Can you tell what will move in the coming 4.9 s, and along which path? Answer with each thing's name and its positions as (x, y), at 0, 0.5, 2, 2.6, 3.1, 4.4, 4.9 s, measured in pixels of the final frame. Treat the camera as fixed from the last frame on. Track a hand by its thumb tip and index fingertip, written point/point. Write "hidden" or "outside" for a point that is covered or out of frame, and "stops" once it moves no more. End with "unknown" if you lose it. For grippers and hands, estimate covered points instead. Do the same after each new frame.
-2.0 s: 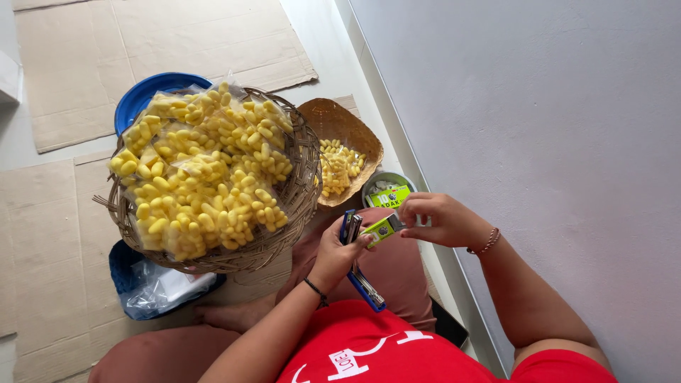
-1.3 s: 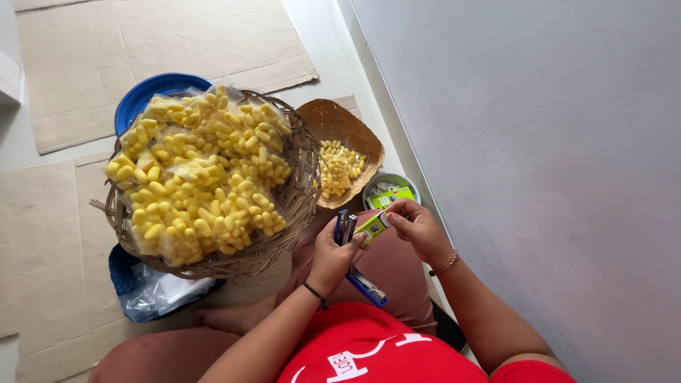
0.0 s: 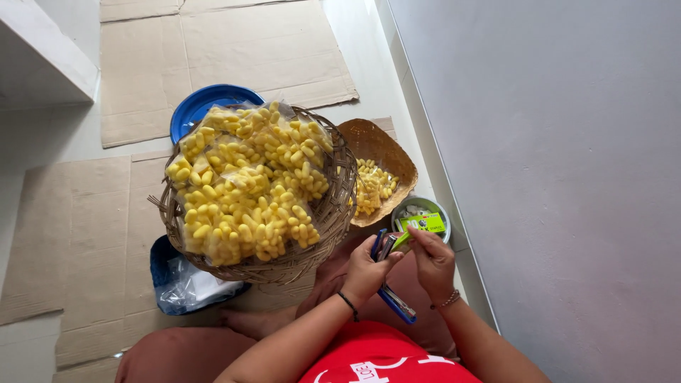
blue stapler: (384, 281) (364, 305) (373, 285) (358, 273) (357, 268) (356, 286) (361, 286)
small green staple box: (402, 240) (414, 212) (412, 220) (412, 220) (412, 220) hidden hidden
left hand: (405, 255)/(391, 254) (391, 270)/(378, 273) (385, 283)/(382, 294) (369, 271)/(369, 278) (367, 265)/(371, 270) (376, 278)/(371, 287) (378, 280)/(375, 289)
right hand: (412, 238)/(411, 224) (418, 204)/(422, 202) (406, 258)/(409, 257) (412, 276)/(414, 270) (421, 299)/(412, 287) (393, 236)/(383, 238) (395, 237)/(383, 241)

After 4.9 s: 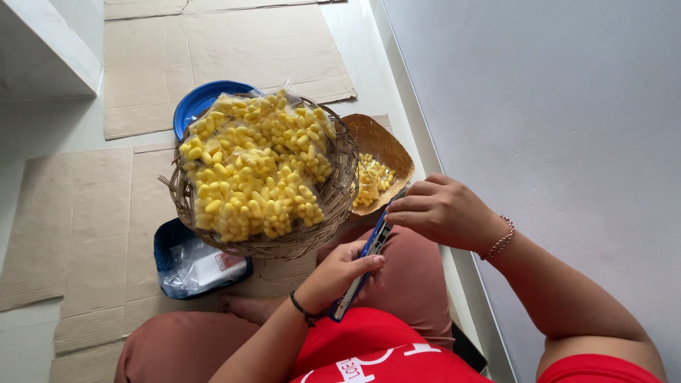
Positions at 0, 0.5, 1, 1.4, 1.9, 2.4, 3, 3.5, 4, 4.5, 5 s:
blue stapler: (364, 261) (364, 254) (379, 230) (381, 224) (416, 209) (309, 166) (325, 186) (321, 201) (329, 166) stops
small clear packet of yellow snacks: hidden hidden hidden hidden hidden hidden (310, 229) (299, 226) (302, 216) (304, 216) (309, 221)
left hand: (380, 257)/(377, 265) (379, 248)/(377, 257) (380, 231)/(388, 236) (367, 224)/(383, 226) (378, 266)/(385, 260) (312, 277)/(323, 262) (320, 230)/(312, 207) (316, 224)/(292, 204) (319, 221)/(292, 203) (281, 205)/(285, 209) (304, 208)/(300, 211)
right hand: (397, 213)/(385, 217) (413, 208)/(387, 208) (370, 282)/(365, 279) (387, 248)/(401, 208) (424, 210)/(403, 195) (311, 187)/(314, 174) (326, 218)/(323, 195) (325, 223)/(327, 191) (309, 201)/(312, 203) (311, 199)/(316, 205) (311, 213)/(312, 201)

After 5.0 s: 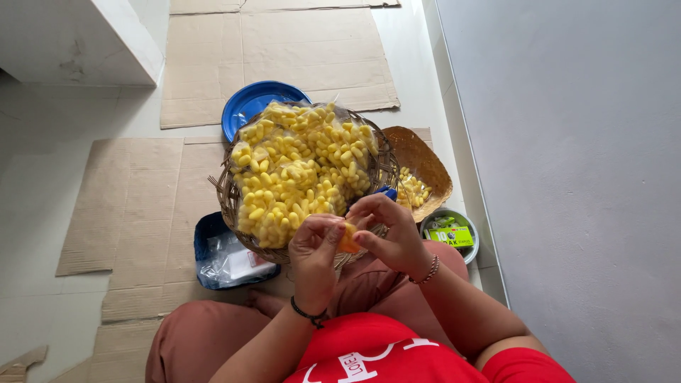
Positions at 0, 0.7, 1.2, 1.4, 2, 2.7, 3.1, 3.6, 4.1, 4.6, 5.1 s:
blue stapler: (385, 195) (385, 195) (385, 195) (385, 195) (385, 195) (373, 192) (366, 206) (385, 198) (412, 193) (405, 221) (396, 222)
small clear packet of yellow snacks: (347, 237) (351, 241) (355, 241) (361, 245) (358, 236) (326, 235) (326, 235) (348, 230) (347, 224) (349, 227) (353, 228)
left hand: (342, 223)/(338, 226) (342, 237)/(342, 236) (367, 245)/(366, 230) (364, 237)/(368, 234) (353, 225)/(362, 224) (331, 218)/(331, 220) (331, 218)/(331, 219) (360, 221)/(358, 221) (358, 213)/(357, 211) (367, 223)/(366, 218) (373, 228)/(370, 214)
right hand: (350, 231)/(352, 218) (362, 238)/(371, 234) (367, 233)/(378, 234) (375, 235)/(384, 234) (373, 227)/(380, 224) (374, 196)/(376, 184) (368, 226)/(364, 196) (363, 230)/(368, 195) (402, 210)/(390, 183) (396, 240)/(400, 203) (394, 238)/(397, 211)

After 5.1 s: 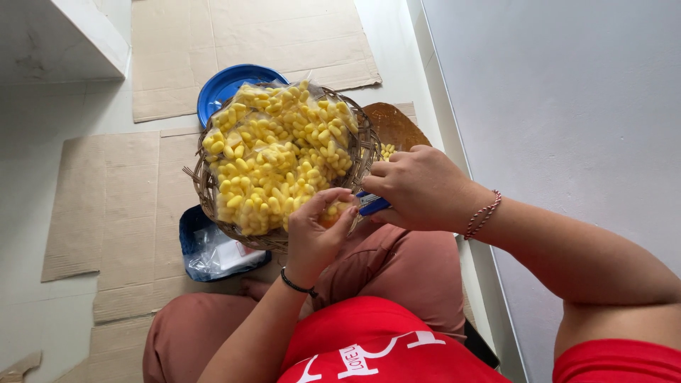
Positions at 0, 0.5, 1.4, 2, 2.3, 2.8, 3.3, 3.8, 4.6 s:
blue stapler: (373, 202) (373, 204) (371, 208) (367, 209) (370, 203) (388, 184) (385, 192) (386, 207) (375, 214)
small clear packet of yellow snacks: (335, 212) (335, 213) (341, 212) (344, 213) (344, 212) (349, 223) (353, 225) (350, 221) (340, 225)
left hand: (357, 211)/(353, 196) (354, 204)/(355, 201) (377, 227)/(358, 188) (372, 219)/(360, 192) (367, 216)/(356, 193) (370, 218)/(353, 203) (353, 208)/(354, 207) (359, 213)/(359, 208) (360, 214)/(361, 209)
right hand: (379, 219)/(380, 191) (380, 219)/(379, 190) (380, 217)/(380, 193) (378, 200)/(380, 196) (383, 211)/(380, 188) (369, 208)/(370, 180) (362, 211)/(366, 190) (383, 230)/(382, 190) (378, 231)/(380, 203)

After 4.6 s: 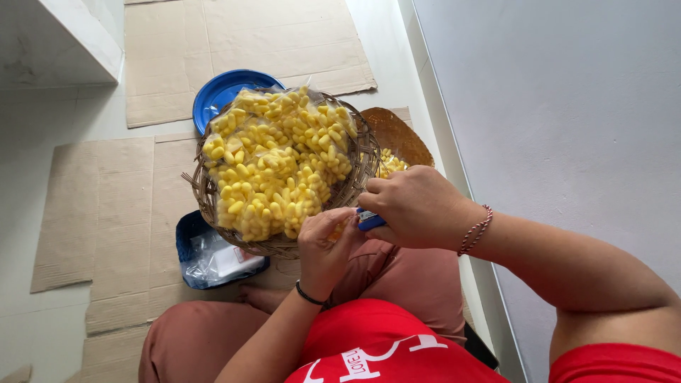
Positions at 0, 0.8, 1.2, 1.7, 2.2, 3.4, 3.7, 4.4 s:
blue stapler: (371, 218) (370, 222) (382, 207) (384, 201) (389, 209) (378, 220) stops
small clear packet of yellow snacks: (337, 230) (351, 226) (355, 226) (364, 234) (363, 238) (352, 232) (354, 230) (353, 236)
left hand: (357, 219)/(357, 214) (380, 235)/(363, 204) (384, 239)/(363, 200) (368, 223)/(367, 218) (362, 224)/(368, 227) (362, 222)/(366, 220) (369, 232)/(365, 211) (383, 243)/(366, 215)
right hand: (375, 235)/(377, 207) (383, 225)/(377, 206) (386, 233)/(385, 190) (367, 221)/(368, 192) (361, 223)/(364, 207) (373, 242)/(382, 211) (376, 239)/(384, 211) (375, 236)/(380, 214)

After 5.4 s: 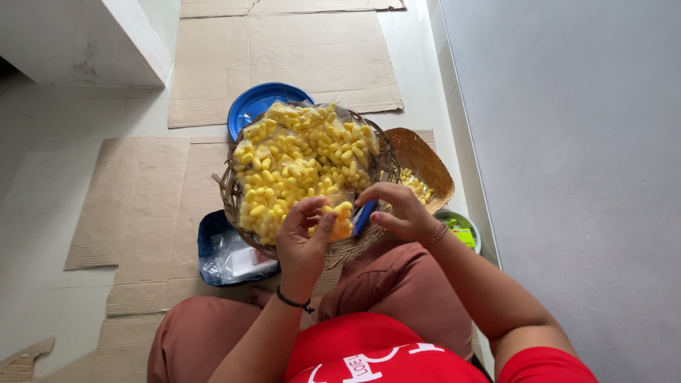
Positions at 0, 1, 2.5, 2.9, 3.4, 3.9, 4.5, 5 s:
small clear packet of yellow snacks: (336, 218) (346, 247) (353, 226) (368, 217) (355, 226) (357, 228) (352, 236) (346, 243)
left hand: (339, 214)/(328, 199) (360, 266)/(345, 237) (371, 236)/(360, 224) (374, 242)/(344, 210) (362, 235)/(359, 221) (365, 240)/(354, 216) (354, 233)/(361, 220) (356, 237)/(364, 229)
right hand: (360, 226)/(356, 206) (354, 252)/(355, 240) (365, 232)/(365, 225) (368, 229)/(379, 225) (361, 240)/(363, 227) (361, 235)/(367, 226) (354, 247)/(356, 248) (345, 266)/(352, 268)

